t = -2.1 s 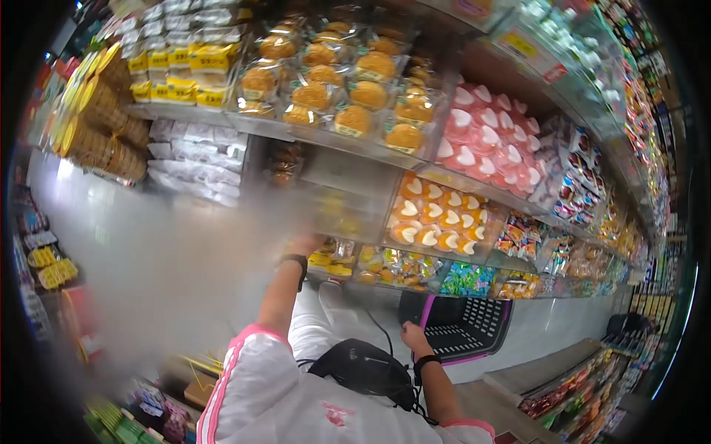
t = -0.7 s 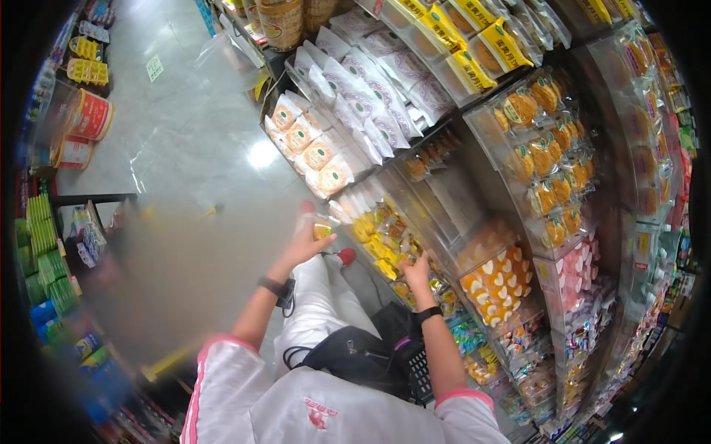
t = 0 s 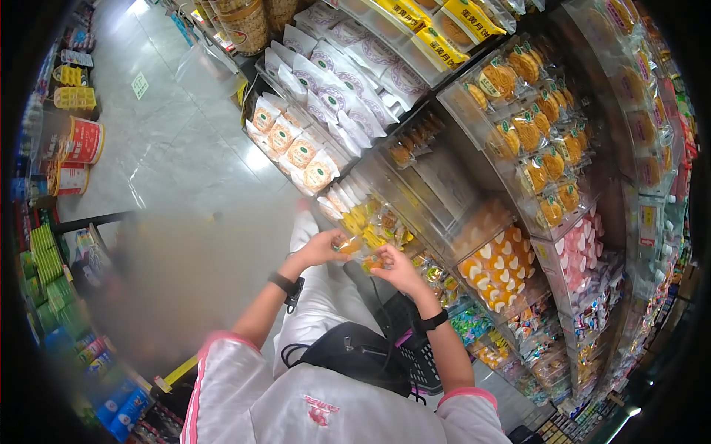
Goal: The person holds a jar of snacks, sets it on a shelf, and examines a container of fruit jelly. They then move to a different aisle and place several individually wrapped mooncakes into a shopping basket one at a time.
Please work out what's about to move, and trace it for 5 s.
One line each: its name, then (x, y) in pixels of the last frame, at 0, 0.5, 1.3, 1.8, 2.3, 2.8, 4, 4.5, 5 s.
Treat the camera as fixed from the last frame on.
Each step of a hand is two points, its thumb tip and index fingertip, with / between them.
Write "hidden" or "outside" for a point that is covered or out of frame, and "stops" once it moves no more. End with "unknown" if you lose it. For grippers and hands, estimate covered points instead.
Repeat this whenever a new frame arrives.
small wrapped mooncake: (348, 246) (348, 252) (345, 261) (341, 261) (322, 249) (305, 227) (226, 191) (231, 216) (238, 207)
small wrapped mooncake: (373, 262) (365, 260) (342, 244) (341, 248) (322, 238) (311, 215) (219, 175) (222, 201) (229, 194)
left hand: (350, 257)/(347, 242) (352, 242)/(352, 240) (357, 259)/(351, 248) (351, 264)/(342, 250) (328, 256)/(319, 238) (309, 235)/(308, 212) (235, 188)/(229, 178) (241, 215)/(235, 209) (245, 210)/(232, 197)
right hand: (372, 270)/(375, 252) (367, 268)/(369, 249) (381, 240)/(388, 232) (397, 238)/(404, 228) (397, 239)/(400, 231) (392, 238)/(407, 230) (402, 168)/(422, 159) (396, 175)/(407, 152) (402, 158)/(406, 154)

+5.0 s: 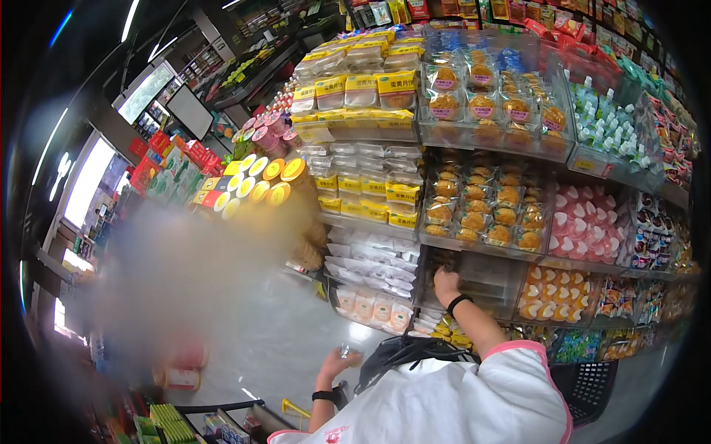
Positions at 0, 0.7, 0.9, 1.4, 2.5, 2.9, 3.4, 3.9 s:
small wrapped mooncake: (353, 357) (349, 327) (352, 312) (367, 318) (318, 336) (319, 338) (330, 330) (356, 318)
small wrapped mooncake: (344, 352) (336, 322) (340, 309) (388, 320) (437, 287) (438, 280) (435, 279) hidden
left hand: (359, 356)/(348, 354) (354, 326)/(342, 318) (360, 314)/(348, 303) (382, 325)/(370, 316) (316, 329)/(319, 330) (315, 333)/(317, 334) (328, 323)/(331, 323) (351, 317)/(355, 312)
right hand: (441, 278)/(442, 273) (411, 295)/(416, 288) (391, 319)/(388, 300) (378, 340)/(379, 312) (439, 293)/(438, 282) (440, 289)/(438, 279) (432, 286)/(437, 282) (368, 325)/(367, 306)

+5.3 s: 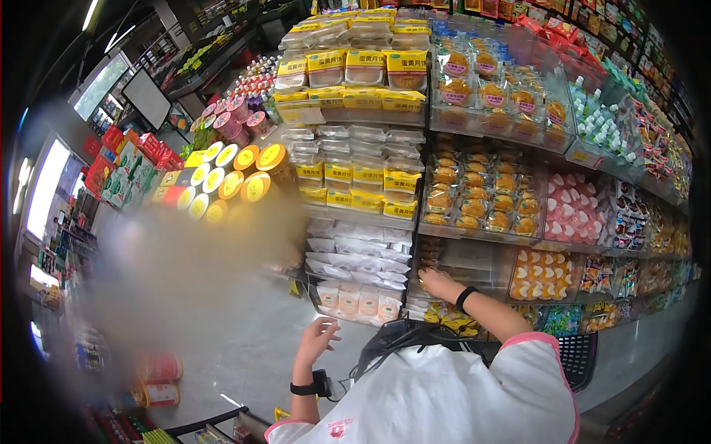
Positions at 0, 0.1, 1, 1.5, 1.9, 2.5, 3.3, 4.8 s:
left hand: (335, 324)/(335, 321) (337, 324)/(336, 321) (350, 329)/(350, 328) (409, 334)/(404, 330) (437, 325)/(432, 318) (464, 315)/(458, 293) (463, 315)/(449, 303) (469, 336)/(468, 317)
right hand: (426, 286)/(423, 276) (425, 284)/(422, 276) (489, 314)/(490, 307) (489, 385)/(492, 383) (507, 377)/(506, 378) (526, 405)/(525, 405) (529, 379)/(530, 378) (475, 321)/(471, 314)

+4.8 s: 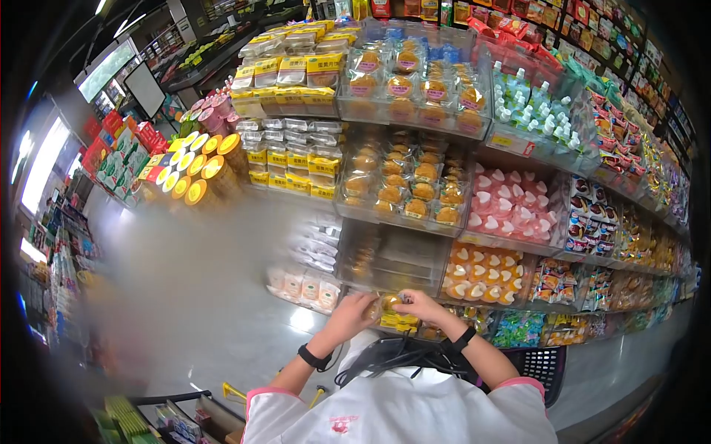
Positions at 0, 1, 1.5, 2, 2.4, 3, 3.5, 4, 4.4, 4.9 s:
small wrapped mooncake: (392, 302) (358, 264) (356, 265) (356, 266) (356, 266) (356, 266) (356, 266) (356, 266) hidden hidden
small wrapped mooncake: (372, 311) (315, 268) (324, 270) (349, 265) (348, 259) (354, 276) (352, 277) (355, 276) hidden hidden
left hand: (377, 317)/(376, 297) (313, 268)/(314, 255) (323, 271)/(319, 260) (338, 266)/(340, 257) (339, 259)/(339, 247) (339, 270)/(339, 267) (334, 271)/(334, 270) (337, 271)/(335, 272) (355, 289)/(363, 269) (366, 294)/(368, 285)
right hand: (394, 308)/(393, 301) (362, 276)/(366, 263) (358, 276)/(368, 259) (346, 270)/(356, 259) (355, 260)/(356, 254) (366, 276)/(368, 275) (358, 278)/(363, 280) (361, 280)/(364, 281) (404, 286)/(405, 284) (458, 328)/(460, 327)

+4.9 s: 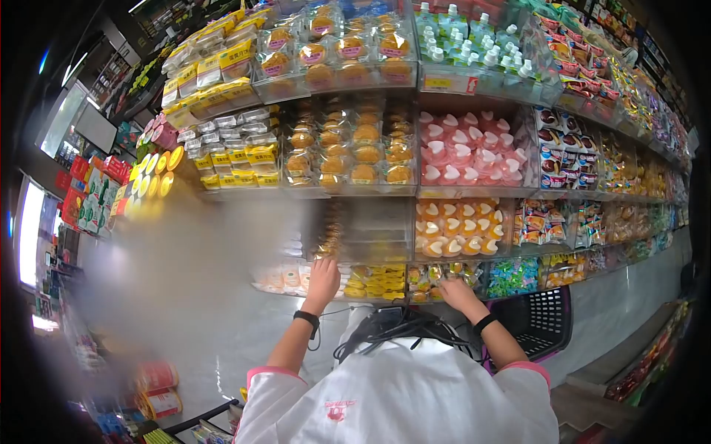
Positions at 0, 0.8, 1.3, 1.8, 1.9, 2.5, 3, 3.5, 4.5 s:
left hand: (337, 272)/(337, 262) (362, 283)/(365, 266) (362, 260)/(361, 251) (361, 281)/(358, 280) (354, 282)/(356, 283) (344, 282)/(349, 279) (345, 286)/(346, 288) (349, 287)/(343, 284) (294, 302)/(288, 302)
right hand: (441, 289)/(444, 287) (466, 345)/(466, 345) (412, 296)/(414, 294) (386, 266)/(389, 264) (387, 263)/(389, 254) (391, 258)/(388, 246) (384, 278)/(381, 272) (384, 265)/(382, 256) (372, 204)/(382, 200)

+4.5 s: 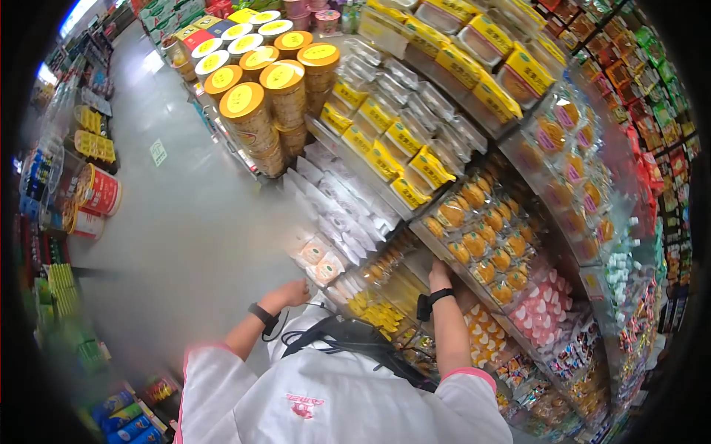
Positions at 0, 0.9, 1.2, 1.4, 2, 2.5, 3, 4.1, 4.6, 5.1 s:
small wrapped mooncake: hidden (312, 276) (348, 277) (371, 287) (439, 268) hidden hidden hidden hidden hidden
left hand: (312, 296)/(302, 286) (312, 284)/(306, 273) (347, 288)/(350, 271) (364, 297)/(369, 282) (353, 273)/(355, 259) (315, 273)/(316, 265) (319, 278)/(319, 271) (373, 302)/(376, 295) unknown
right hand: (433, 254)/(441, 255) (432, 260)/(434, 260) (411, 269)/(411, 265) (381, 297)/(385, 278) (432, 269)/(444, 262) (428, 255)/(437, 253) (420, 260)/(432, 257) (388, 361)/(390, 357) (389, 317)/(392, 311) (380, 305)/(385, 298)

